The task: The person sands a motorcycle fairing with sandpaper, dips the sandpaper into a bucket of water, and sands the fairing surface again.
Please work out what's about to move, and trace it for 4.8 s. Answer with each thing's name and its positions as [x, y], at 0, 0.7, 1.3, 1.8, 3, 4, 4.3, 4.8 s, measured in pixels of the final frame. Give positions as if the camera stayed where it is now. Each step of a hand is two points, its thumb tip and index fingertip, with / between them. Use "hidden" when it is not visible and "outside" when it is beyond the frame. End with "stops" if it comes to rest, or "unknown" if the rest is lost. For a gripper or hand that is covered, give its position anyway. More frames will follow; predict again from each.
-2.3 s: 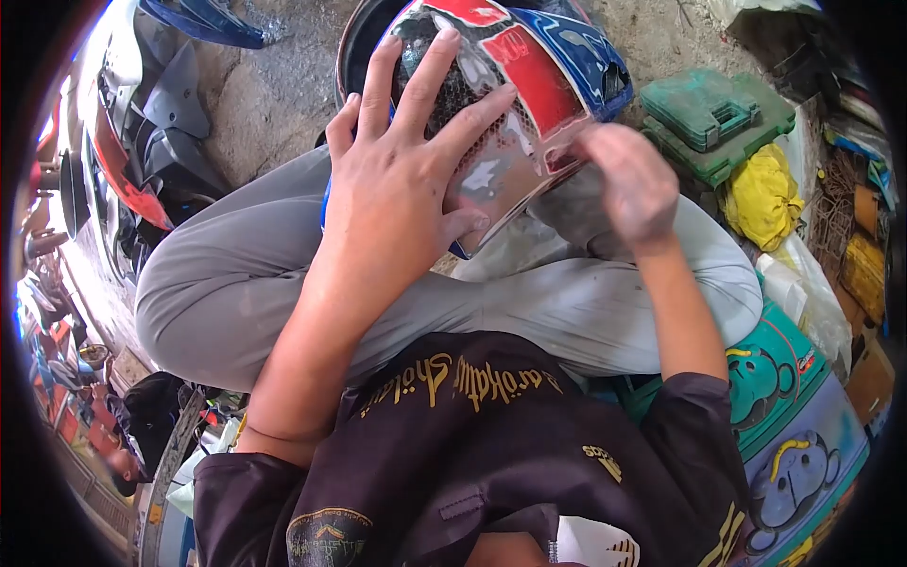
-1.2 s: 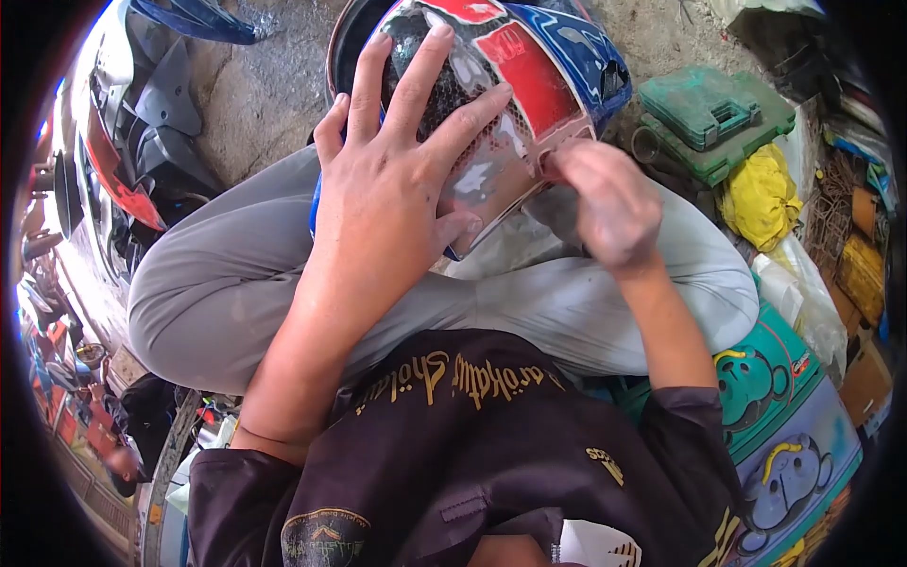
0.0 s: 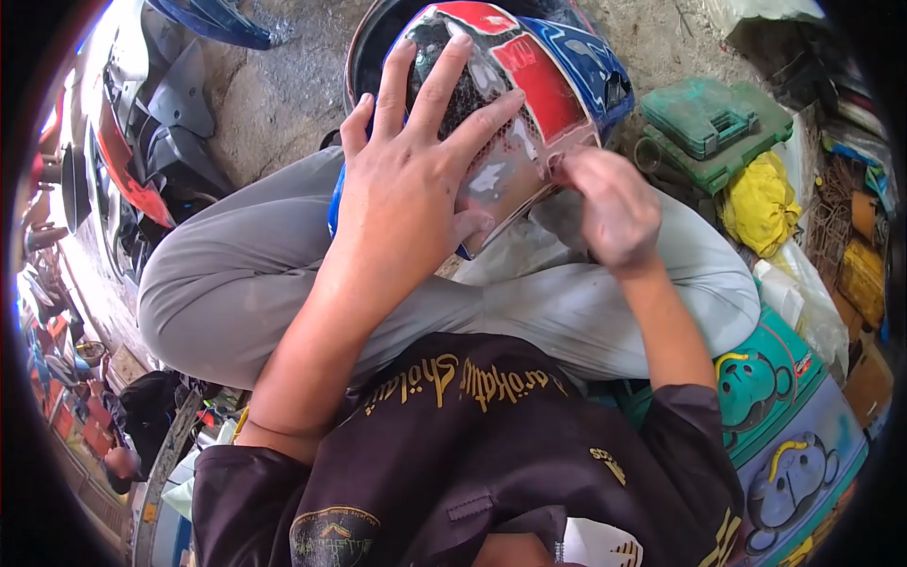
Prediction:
small piece of sandpaper: [558, 169] [561, 168] [587, 146] [572, 158] [572, 162] [547, 174] [552, 166] [552, 166]
right hand: [588, 179]/[572, 160] [593, 173]/[575, 156] [612, 154]/[598, 134] [597, 166]/[586, 146] [596, 164]/[582, 156] [572, 181]/[553, 174] [569, 179]/[556, 163] [578, 177]/[567, 159]

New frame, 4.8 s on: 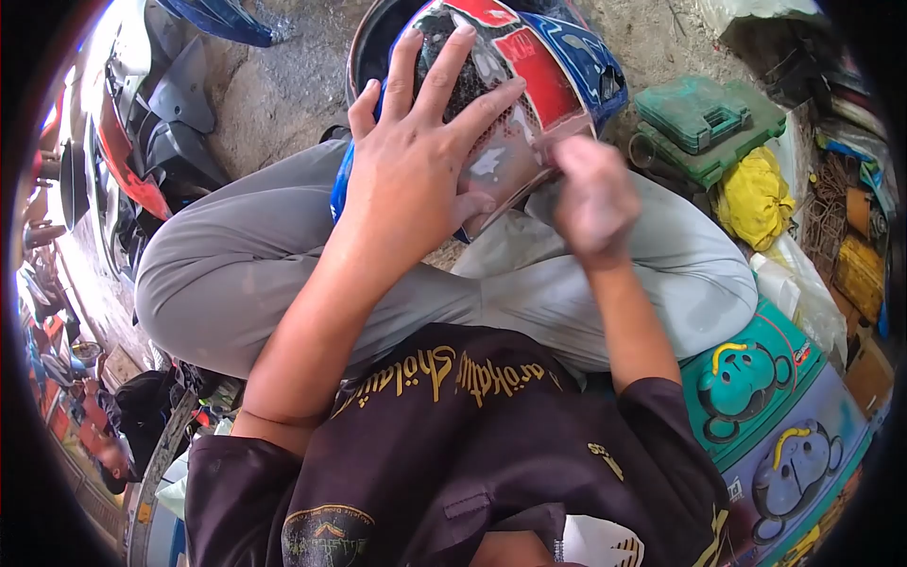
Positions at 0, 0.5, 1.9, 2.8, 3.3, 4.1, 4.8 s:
small piece of sandpaper: [548, 152] [532, 158] [575, 135] [531, 157] [612, 127] [537, 156] [610, 141]
right hand: [574, 162]/[563, 144] [558, 160]/[543, 151] [595, 141]/[584, 126] [544, 174]/[531, 160] [619, 119]/[621, 110] [543, 183]/[552, 143] [610, 150]/[612, 135]

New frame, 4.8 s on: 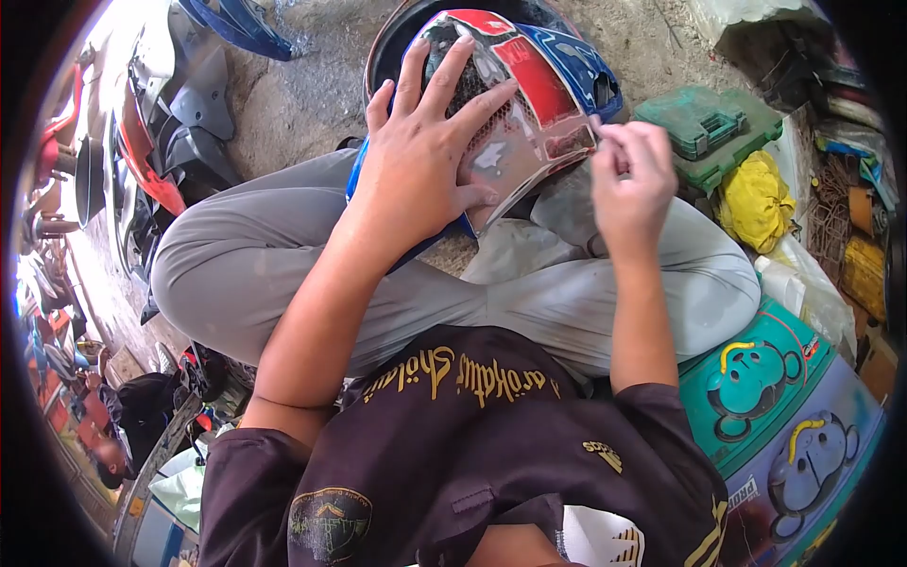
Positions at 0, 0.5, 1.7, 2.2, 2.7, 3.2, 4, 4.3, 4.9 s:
small piece of sandpaper: [602, 136] [562, 146] [543, 148] [538, 152] [545, 149] [557, 149] [559, 143] [530, 158] [538, 161]
right hand: [603, 144]/[603, 130] [551, 153]/[563, 138] [553, 148]/[557, 135] [555, 153]/[545, 141] [559, 152]/[551, 139] [570, 153]/[560, 136] [581, 152]/[566, 133] [567, 164]/[541, 146] [560, 162]/[550, 148]

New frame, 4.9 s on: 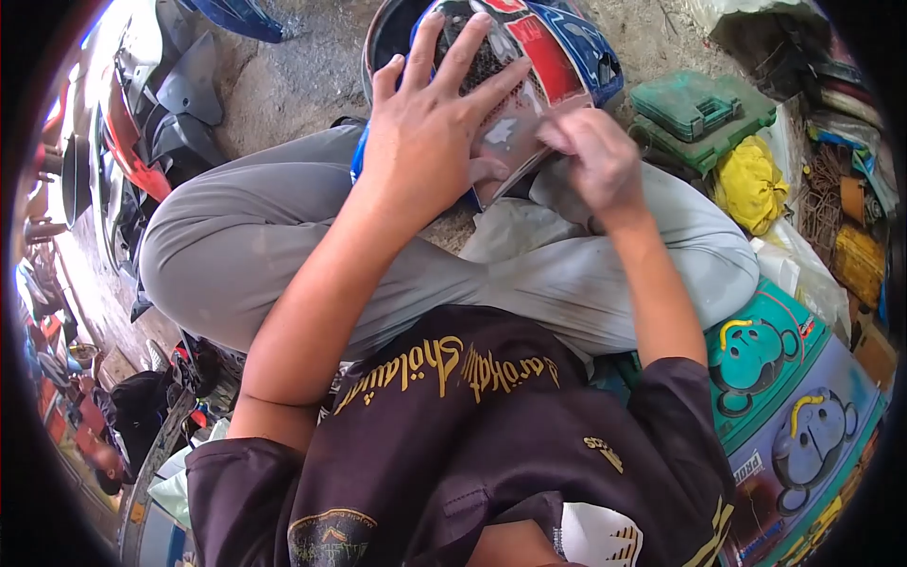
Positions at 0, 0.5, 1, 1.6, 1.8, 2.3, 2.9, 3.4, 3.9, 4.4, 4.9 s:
small piece of sandpaper: [547, 135] [554, 131] [565, 129] [532, 138] [558, 127] [558, 133] [556, 133] [578, 124] [544, 134] [565, 133] [559, 129]
right hand: [568, 136]/[559, 122] [577, 143]/[566, 117] [582, 140]/[570, 118] [557, 144]/[547, 130] [577, 135]/[564, 116] [578, 145]/[564, 126] [573, 141]/[563, 123] [580, 130]/[578, 118] [562, 148]/[552, 124] [568, 135]/[565, 117] [564, 133]/[564, 118]

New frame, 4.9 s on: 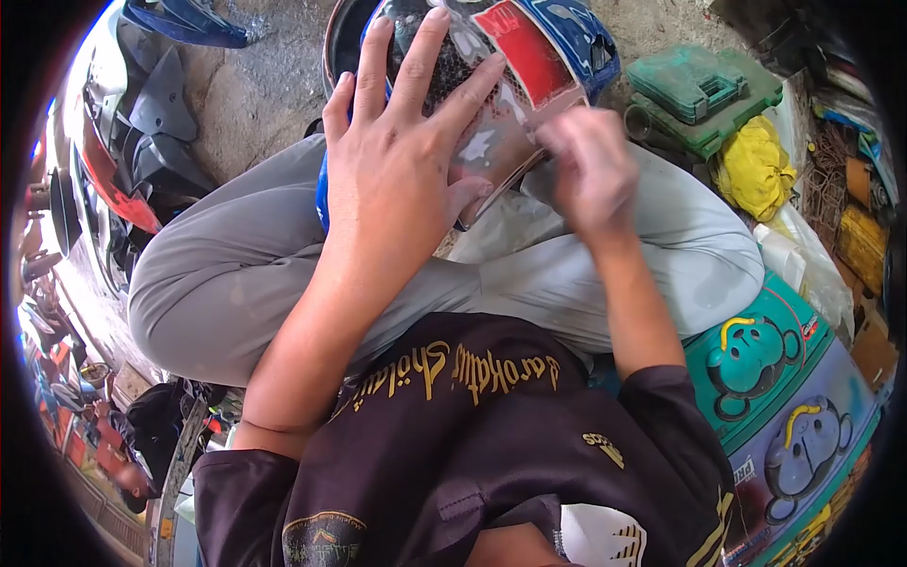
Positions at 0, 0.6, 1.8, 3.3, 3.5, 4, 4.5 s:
small piece of sandpaper: [546, 135] [550, 131] [583, 108] [566, 118] [552, 133] [580, 109] [570, 107]
right hand: [552, 139]/[551, 122] [557, 134]/[556, 117] [589, 119]/[588, 100] [587, 125]/[579, 104] [581, 129]/[568, 119] [595, 117]/[585, 107] [594, 113]/[584, 94]

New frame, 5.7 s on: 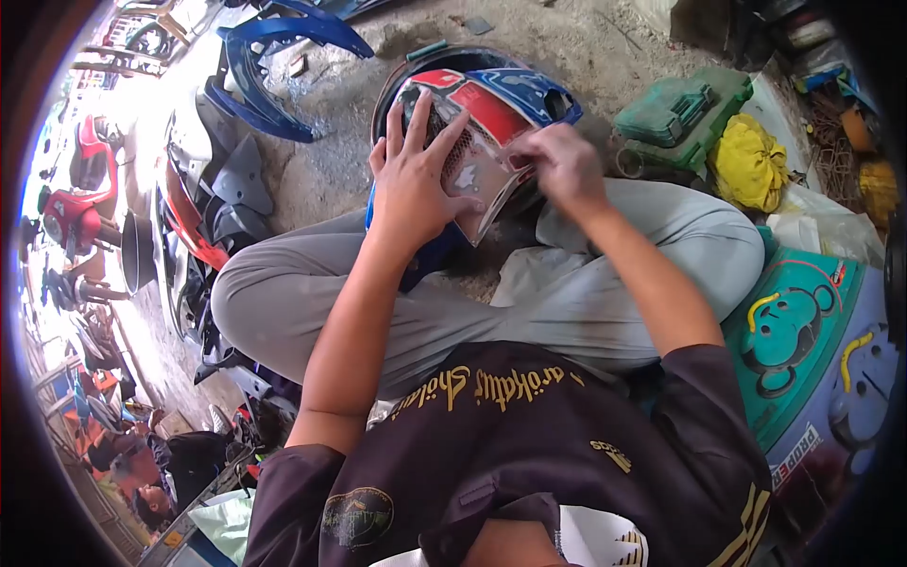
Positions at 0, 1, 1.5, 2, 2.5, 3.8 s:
blue and red motorcycle fairing: [468, 149] [457, 135] [414, 90] [403, 97] stops
small piece of sandpaper: [517, 150] [567, 123] [524, 147] hidden hidden hidden
left hand: [469, 203]/[468, 115] [418, 176]/[382, 130] [407, 151]/[353, 111] [401, 157]/[376, 111] [433, 168]/[433, 124] [439, 181]/[433, 125]
right hand: [542, 152]/[525, 147] [558, 120]/[558, 105] [516, 129]/[513, 128] [505, 132]/[508, 130] [504, 152]/[505, 152] [500, 133]/[496, 142]

